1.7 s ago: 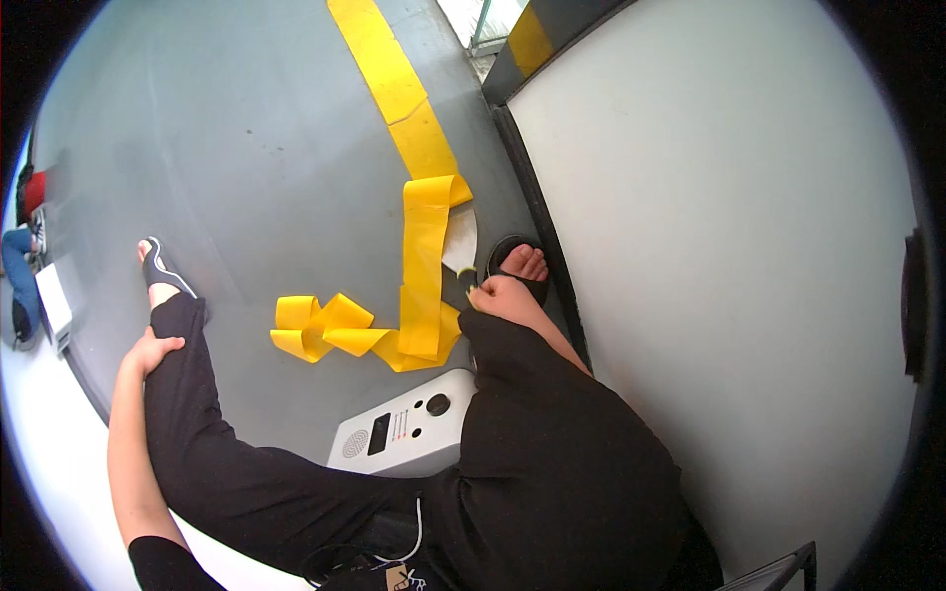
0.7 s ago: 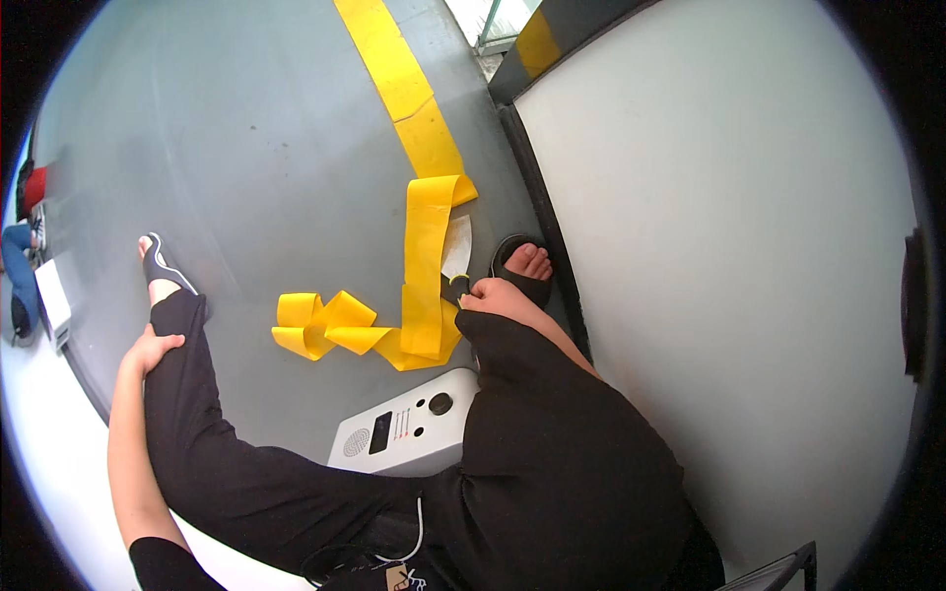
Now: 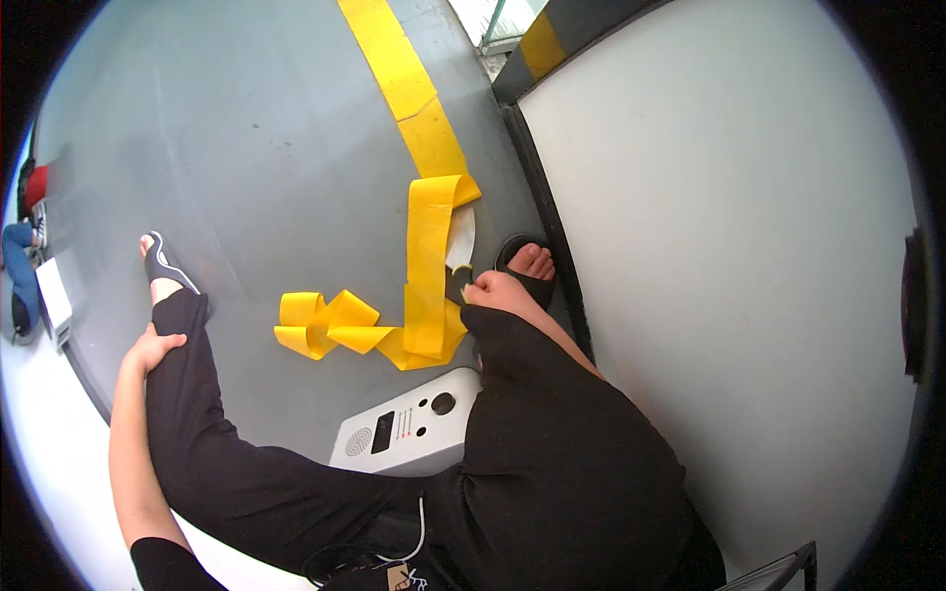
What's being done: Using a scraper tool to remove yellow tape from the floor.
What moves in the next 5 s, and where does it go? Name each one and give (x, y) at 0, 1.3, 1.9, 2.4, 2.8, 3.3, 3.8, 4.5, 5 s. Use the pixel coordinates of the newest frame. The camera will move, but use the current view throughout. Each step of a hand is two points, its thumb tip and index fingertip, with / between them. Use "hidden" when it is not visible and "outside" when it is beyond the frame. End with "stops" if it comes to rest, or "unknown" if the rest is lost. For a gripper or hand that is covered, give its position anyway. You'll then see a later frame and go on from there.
metal scraper with black and yellow handle: (461, 266) (467, 254) (464, 257) (470, 261) (469, 274) (439, 301) (488, 267) (472, 255) (473, 255)
long strip of yellow tape: (426, 272) (426, 272) (426, 272) (426, 272) (426, 272) (411, 283) (365, 259) (425, 283) (425, 283)
left hand: (179, 340)/(163, 323) (178, 342)/(161, 325) (180, 341)/(162, 323) (180, 343)/(159, 325) (180, 344)/(160, 325) (284, 309)/(286, 305) (388, 287)/(388, 244) (420, 456)/(445, 423) (173, 346)/(154, 340)
right hand: (462, 292)/(477, 297) (471, 276)/(481, 282) (473, 278)/(483, 282) (471, 285)/(482, 286) (467, 298)/(481, 300) (453, 329)/(450, 315) (501, 300)/(499, 289) (476, 287)/(489, 279) (476, 282)/(486, 279)

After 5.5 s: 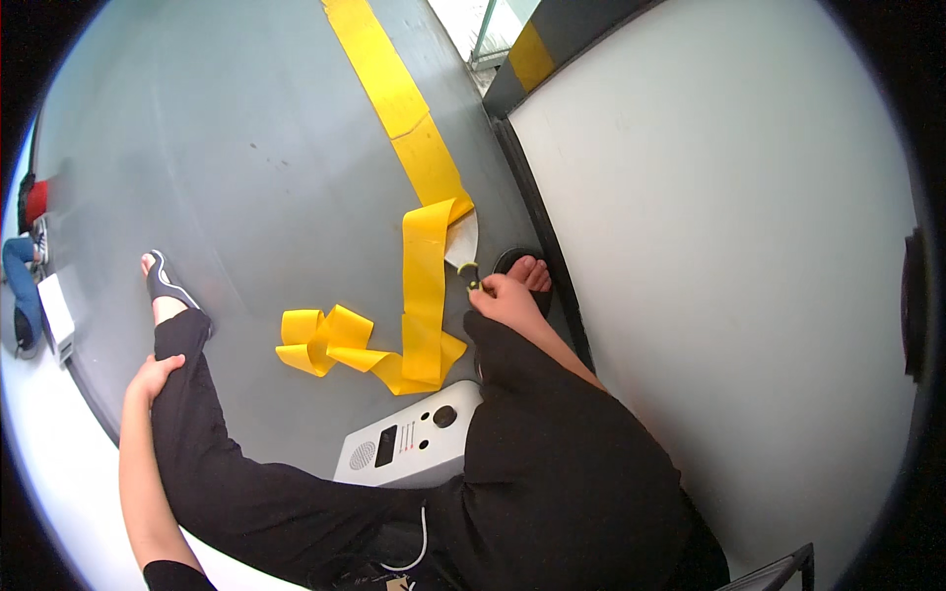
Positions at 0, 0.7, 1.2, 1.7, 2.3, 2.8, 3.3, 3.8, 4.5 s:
metal scraper with black and yellow handle: (466, 264) (471, 261) (465, 281) (476, 256) (484, 254) (468, 268) (470, 268) (475, 256) (462, 283)
right hand: (471, 294)/(479, 291) (477, 285)/(487, 288) (468, 304)/(482, 307) (479, 279)/(491, 287) (483, 279)/(495, 284) (477, 287)/(487, 289) (479, 290)/(488, 294) (482, 282)/(491, 283) (470, 299)/(484, 304)

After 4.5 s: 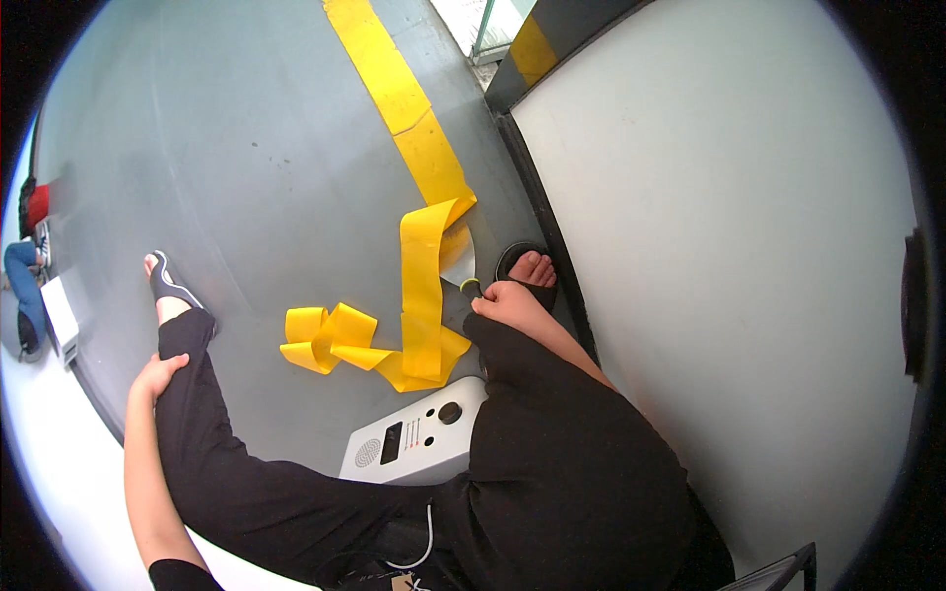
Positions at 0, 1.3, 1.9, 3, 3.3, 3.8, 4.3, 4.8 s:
metal scraper with black and yellow handle: (467, 279) (479, 249) (483, 247) (474, 245) (471, 253) (471, 246) (466, 256) (474, 251)
right hand: (476, 295)/(489, 301) (485, 269)/(489, 283) (482, 268)/(487, 276) (474, 266)/(478, 281) (473, 270)/(480, 282) (472, 263)/(473, 280) (465, 279)/(477, 280) (471, 276)/(477, 285)

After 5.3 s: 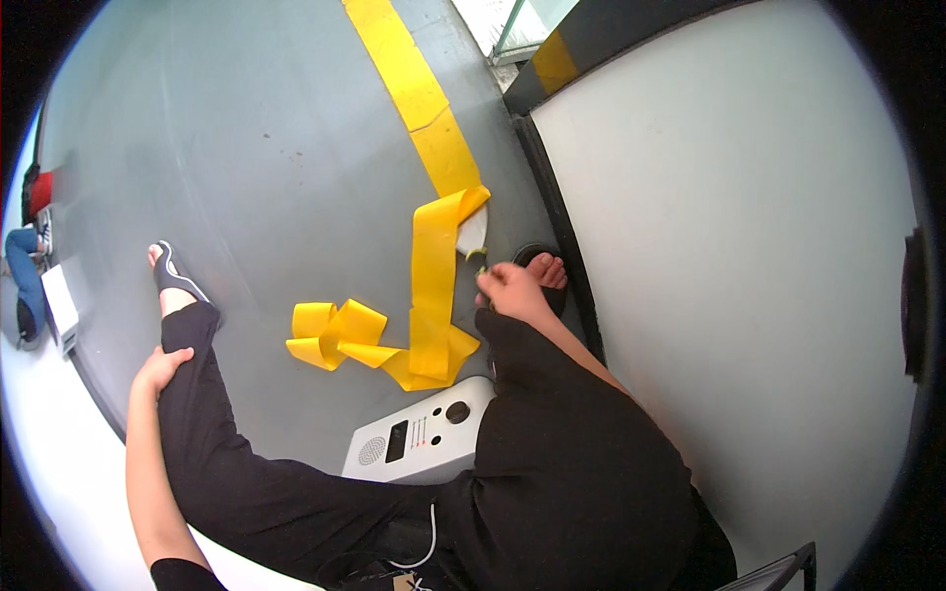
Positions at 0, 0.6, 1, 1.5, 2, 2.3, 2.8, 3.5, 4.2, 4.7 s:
right hand: (480, 277)/(486, 280) (479, 288)/(489, 283) (484, 279)/(491, 284) (497, 259)/(493, 271) (480, 268)/(487, 274) (484, 266)/(486, 276) (482, 263)/(483, 278) (481, 268)/(482, 281) (485, 264)/(487, 274) (494, 257)/(493, 270)

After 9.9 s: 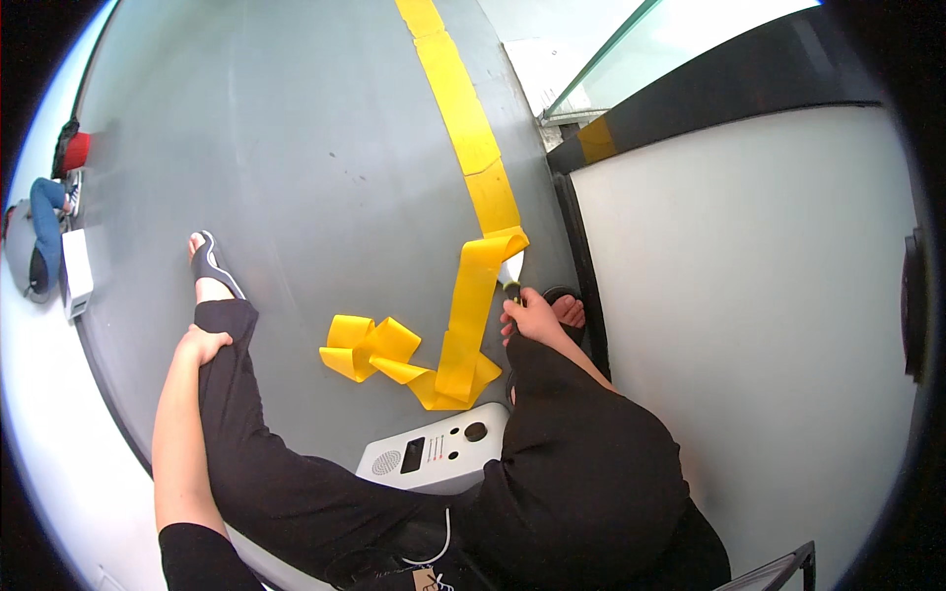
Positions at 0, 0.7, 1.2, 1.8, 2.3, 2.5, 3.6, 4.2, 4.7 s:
long strip of yellow tape: (469, 318) (469, 318) (469, 318) (469, 318) (469, 318) (469, 318) (469, 318) (472, 302) (489, 317)
left hand: (228, 343)/(197, 332) (224, 343)/(198, 333) (227, 343)/(196, 330) (224, 343)/(195, 330) (223, 343)/(195, 334) (225, 343)/(198, 331) (224, 341)/(201, 332) (465, 280)/(490, 226) (501, 307)/(504, 294)
right hand: (509, 297)/(506, 304) (515, 289)/(530, 293) (510, 288)/(524, 291) (512, 277)/(514, 298) (514, 272)/(510, 300) (512, 273)/(512, 299) (503, 290)/(500, 313) (508, 301)/(500, 315) (510, 291)/(503, 303)

